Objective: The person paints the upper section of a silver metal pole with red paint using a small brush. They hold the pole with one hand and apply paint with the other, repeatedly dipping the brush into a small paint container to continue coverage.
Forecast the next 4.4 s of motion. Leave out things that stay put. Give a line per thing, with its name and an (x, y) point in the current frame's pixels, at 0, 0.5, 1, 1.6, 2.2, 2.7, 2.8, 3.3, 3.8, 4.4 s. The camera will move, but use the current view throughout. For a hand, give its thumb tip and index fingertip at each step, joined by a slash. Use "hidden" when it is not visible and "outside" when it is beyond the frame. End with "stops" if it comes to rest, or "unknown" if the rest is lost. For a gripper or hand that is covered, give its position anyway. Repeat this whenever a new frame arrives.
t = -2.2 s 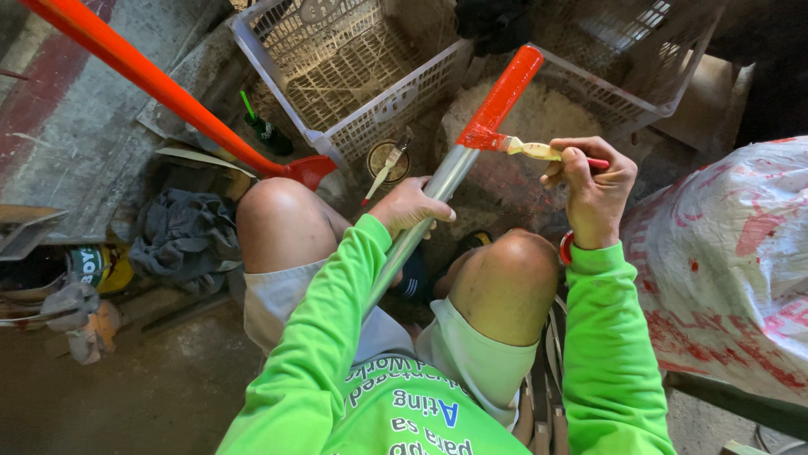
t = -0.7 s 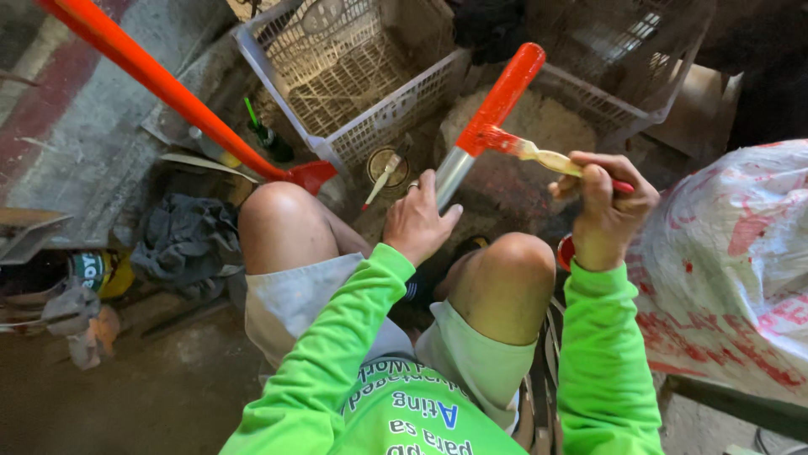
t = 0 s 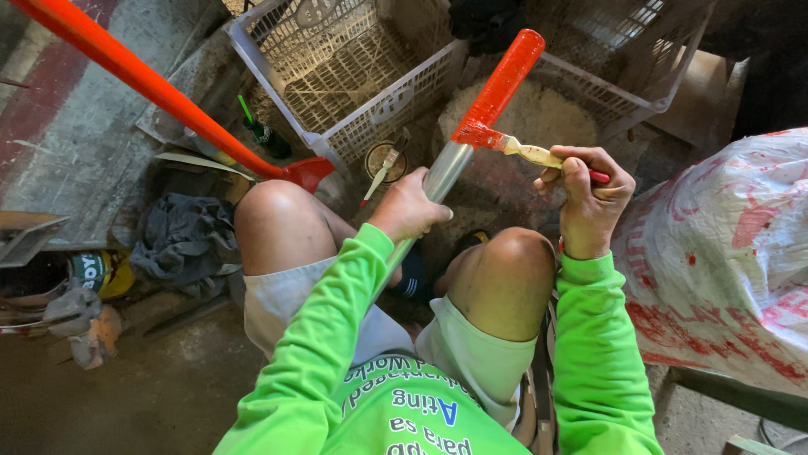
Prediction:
silver metal pole with red end: (446, 172) (442, 172) (439, 169) (466, 172) (468, 176) (457, 165) (456, 164) (450, 162) (452, 161) (454, 168)
small paintbrush with red-coated bristles: (535, 154) (533, 160) (566, 175) (581, 118) (593, 146) (568, 132) (562, 129) (573, 160) (552, 150) (559, 150)
left hand: (450, 213)/(434, 183) (444, 215)/(441, 187) (443, 211)/(443, 183) (464, 209)/(440, 184) (466, 208)/(446, 180) (466, 205)/(445, 172) (463, 204)/(446, 174) (455, 203)/(455, 184) (453, 200)/(460, 186) (464, 206)/(458, 189)
right hand: (573, 155)/(558, 152) (571, 163)/(558, 159) (606, 178)/(591, 171) (627, 114)/(610, 113) (639, 148)/(620, 147) (612, 133)/(594, 129) (606, 132)/(588, 129) (618, 164)/(599, 159) (593, 157)/(576, 152) (600, 156)/(585, 149)

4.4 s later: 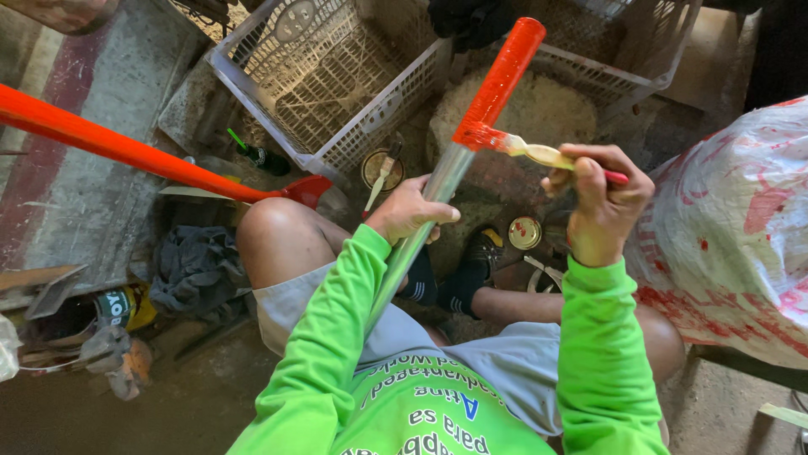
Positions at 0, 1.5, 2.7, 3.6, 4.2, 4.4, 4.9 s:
silver metal pole with red end: (443, 177) (442, 174) (461, 187) stops
small paintbrush with red-coated bristles: (543, 154) (548, 174) (552, 156) (539, 160) (539, 164) (547, 171) (556, 185)
right hand: (586, 158)/(570, 150) (585, 178)/(569, 172) (582, 155)/(568, 152) (570, 155)/(556, 153) (569, 159)/(555, 158) (578, 169)/(565, 168) (588, 185)/(576, 182)

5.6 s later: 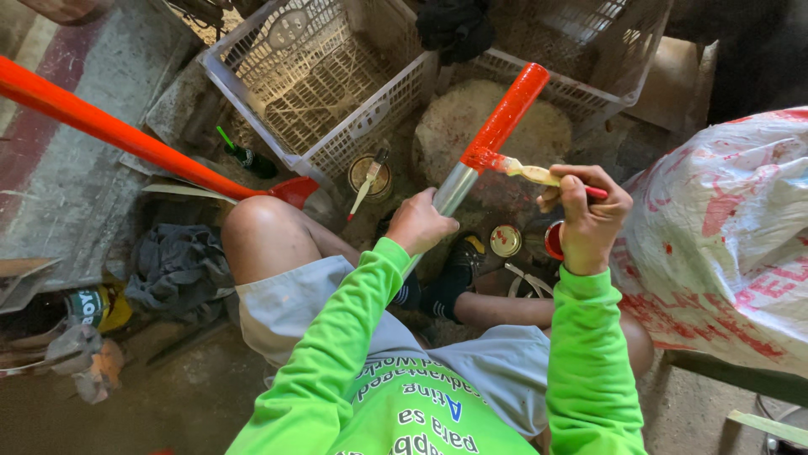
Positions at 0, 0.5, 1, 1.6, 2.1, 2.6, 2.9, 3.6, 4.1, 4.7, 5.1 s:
small paintbrush with red-coated bristles: (537, 174) (574, 144) (574, 143) (587, 99) (607, 134) (564, 143) (587, 148) (562, 155) (558, 132) (533, 139) (538, 158)
left hand: (454, 224)/(440, 200) (455, 221)/(441, 194) (455, 222)/(439, 192) (458, 218)/(439, 190) (454, 213)/(422, 174) (460, 218)/(427, 192) (455, 220)/(427, 194) (450, 224)/(448, 209) (445, 218)/(426, 195) (444, 224)/(426, 196) (444, 228)/(442, 203)
right hand: (572, 176)/(559, 172) (613, 143)/(598, 139) (612, 143)/(598, 140) (629, 89)/(610, 90) (653, 133)/(636, 130) (605, 144)/(588, 140) (632, 150)/(614, 145) (602, 158)/(587, 154) (593, 130)/(577, 130) (562, 131)/(549, 132) (573, 156)/(558, 154)

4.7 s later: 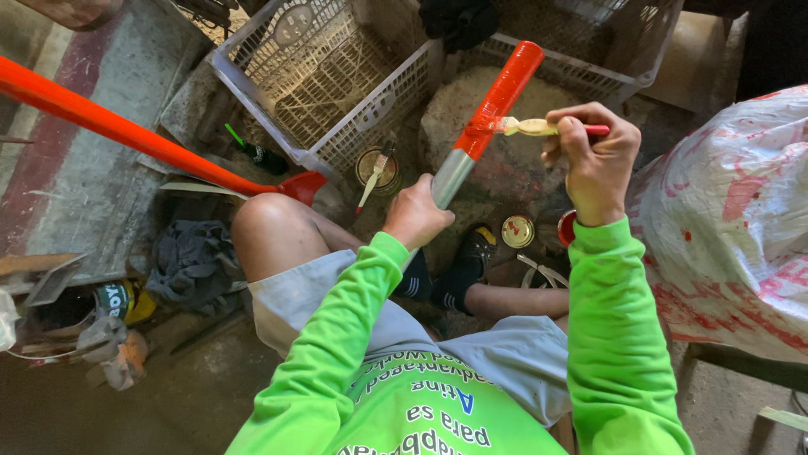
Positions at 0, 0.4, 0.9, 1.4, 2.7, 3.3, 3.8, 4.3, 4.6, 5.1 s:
small paintbrush with red-coated bristles: (537, 126) (543, 146) (559, 179) (536, 128) (543, 157) (548, 171) (601, 177) (565, 99) (556, 112) (564, 143)
left hand: (451, 216)/(433, 188) (450, 220)/(449, 195) (447, 218)/(452, 200) (458, 212)/(440, 195) (457, 221)/(455, 193) (446, 220)/(458, 207) (444, 216)/(444, 187) (458, 202)/(432, 181) (458, 207)/(432, 186) (447, 221)/(441, 193)
right hand: (567, 116)/(553, 119) (579, 143)/(564, 141) (595, 179)/(583, 174) (567, 114)/(553, 117) (579, 150)/(564, 150) (587, 171)/(573, 168) (651, 181)/(628, 179) (605, 87)/(588, 93) (592, 101)/(575, 102) (605, 146)/(590, 142)

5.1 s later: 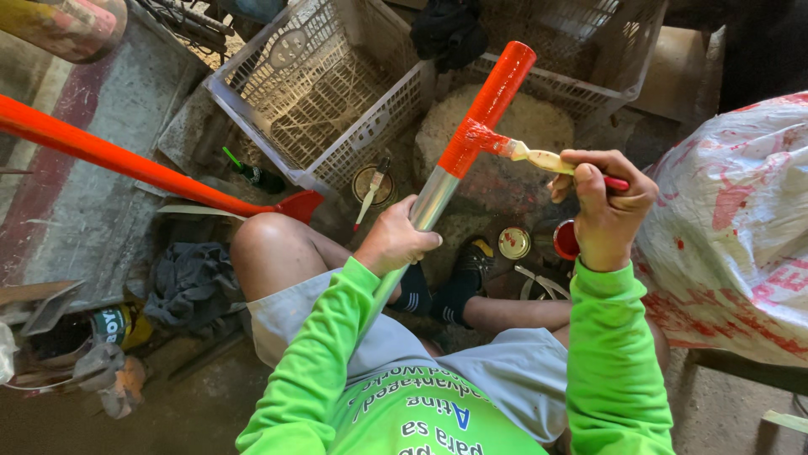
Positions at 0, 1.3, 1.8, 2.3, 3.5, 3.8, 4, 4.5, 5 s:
small paintbrush with red-coated bristles: (545, 159) (529, 123) (545, 150) (571, 143) (587, 139) (584, 82) (561, 65) (573, 79) (575, 119)
left hand: (438, 237)/(431, 210) (443, 223)/(420, 198) (439, 235)/(431, 208) (440, 233)/(435, 207) (443, 223)/(420, 193) (448, 215)/(422, 198) (449, 216)/(424, 201) (454, 224)/(419, 204) (443, 235)/(437, 213)
right hand: (585, 162)/(571, 157) (558, 112)/(545, 113) (582, 149)/(568, 146) (611, 139)/(595, 134) (627, 136)/(609, 134) (622, 69)/(603, 74) (588, 48)/(572, 53) (607, 65)/(591, 69) (619, 123)/(603, 119)

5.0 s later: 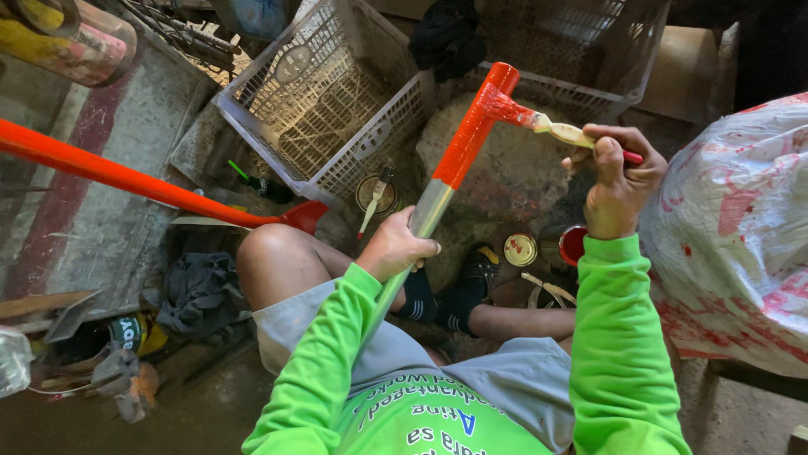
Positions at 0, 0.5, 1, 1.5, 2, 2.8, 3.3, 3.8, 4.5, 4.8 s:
small paintbrush with red-coated bristles: (566, 133) (579, 92) (575, 79) (573, 118) (543, 122) (534, 132) (522, 133) (530, 180) (485, 168) (500, 176)
right hand: (609, 137)/(593, 132) (620, 79)/(600, 88) (610, 61)/(590, 66) (617, 114)/(599, 113) (580, 117)/(565, 116) (562, 121)/(547, 124) (553, 120)/(539, 123) (562, 174)/(548, 175) (511, 159)/(498, 160) (528, 169)/(516, 169)

